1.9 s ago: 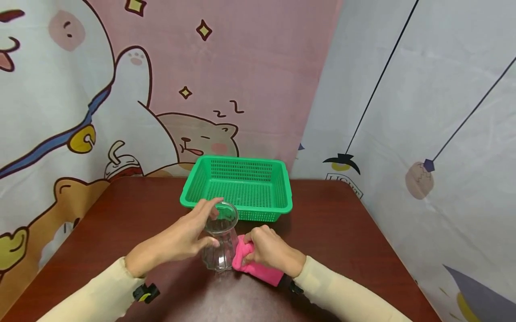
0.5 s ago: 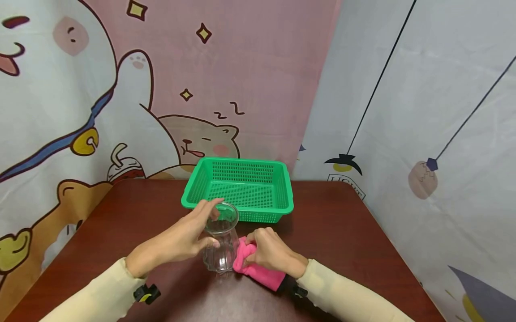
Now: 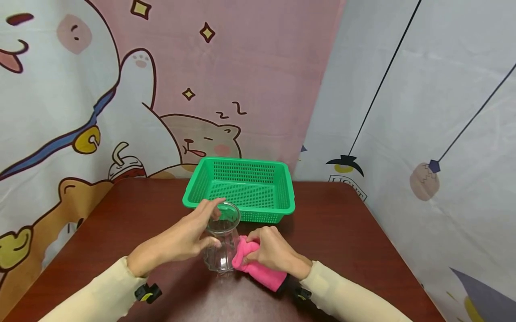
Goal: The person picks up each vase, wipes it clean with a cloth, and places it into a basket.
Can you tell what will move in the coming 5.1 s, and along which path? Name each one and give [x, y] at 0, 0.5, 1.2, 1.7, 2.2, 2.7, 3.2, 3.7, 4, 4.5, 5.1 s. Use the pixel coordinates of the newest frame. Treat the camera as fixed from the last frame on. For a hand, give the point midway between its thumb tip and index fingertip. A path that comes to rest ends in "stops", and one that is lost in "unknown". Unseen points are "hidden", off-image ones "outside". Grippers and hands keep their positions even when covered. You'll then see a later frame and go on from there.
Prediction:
pink cloth: [258, 267] [255, 259] [253, 250] [253, 250] [253, 250] [255, 254] [257, 259] [259, 268] stops
right hand: [250, 258] [244, 243] [244, 233] [243, 234] [243, 235] [244, 244] [248, 251] [252, 262] stops

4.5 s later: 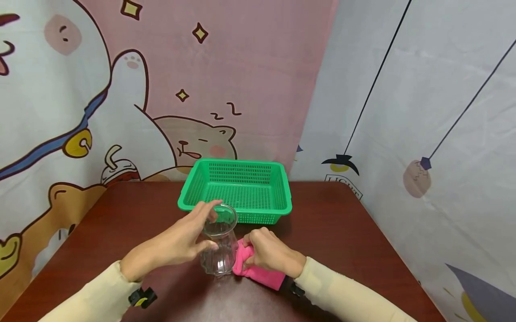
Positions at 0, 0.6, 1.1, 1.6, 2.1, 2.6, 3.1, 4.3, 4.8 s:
pink cloth: [258, 270] [258, 269] [257, 262] [253, 253] [254, 244] [256, 240] [255, 242] [252, 250] [254, 253]
right hand: [248, 263] [248, 260] [245, 251] [242, 238] [244, 228] [245, 223] [244, 225] [240, 236] [245, 244]

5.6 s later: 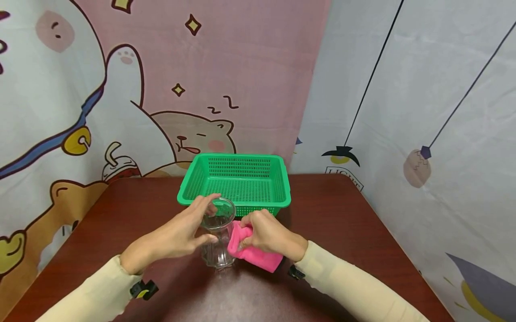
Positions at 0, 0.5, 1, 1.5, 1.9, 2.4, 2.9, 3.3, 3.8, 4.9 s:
pink cloth: [255, 251] [256, 255] [257, 259] [258, 260] [258, 260] [258, 260] [258, 258] [256, 252] [252, 244] [250, 239]
right hand: [244, 245] [246, 250] [249, 255] [249, 254] [249, 254] [246, 253] [251, 248] [245, 240] [241, 229] [240, 221]

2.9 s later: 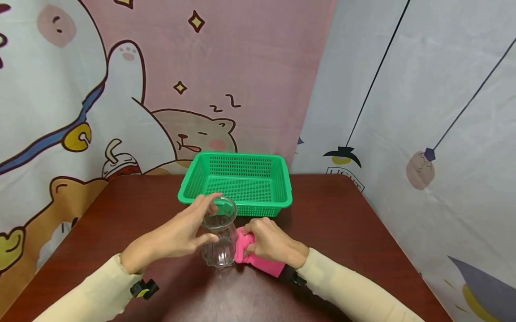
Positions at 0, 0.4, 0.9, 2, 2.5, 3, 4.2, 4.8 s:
pink cloth: [259, 259] [257, 252] [254, 244] [251, 240] [252, 238] [252, 239] [252, 249] [256, 257]
right hand: [252, 248] [246, 240] [243, 229] [242, 221] [243, 221] [241, 224] [241, 237] [248, 248]

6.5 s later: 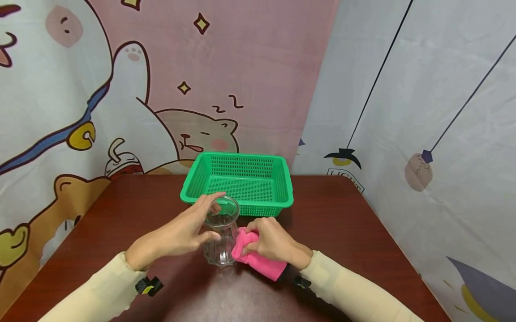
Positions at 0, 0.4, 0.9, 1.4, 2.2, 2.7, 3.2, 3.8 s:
pink cloth: [259, 259] [256, 251] [252, 243] [256, 235] [252, 245] [255, 250] [258, 256] [260, 262]
right hand: [249, 248] [244, 238] [241, 225] [247, 218] [243, 228] [244, 238] [250, 248] [250, 254]

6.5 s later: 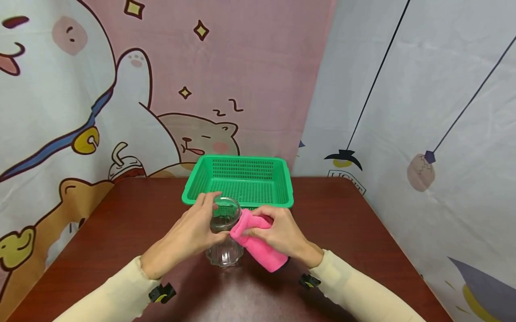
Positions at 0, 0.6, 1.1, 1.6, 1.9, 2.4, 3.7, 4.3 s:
pink cloth: [260, 243] [263, 238] [258, 241] [254, 243] [253, 246] [255, 248] [262, 262] [262, 262]
right hand: [249, 227] [254, 222] [246, 223] [242, 227] [242, 231] [242, 236] [253, 256] [249, 247]

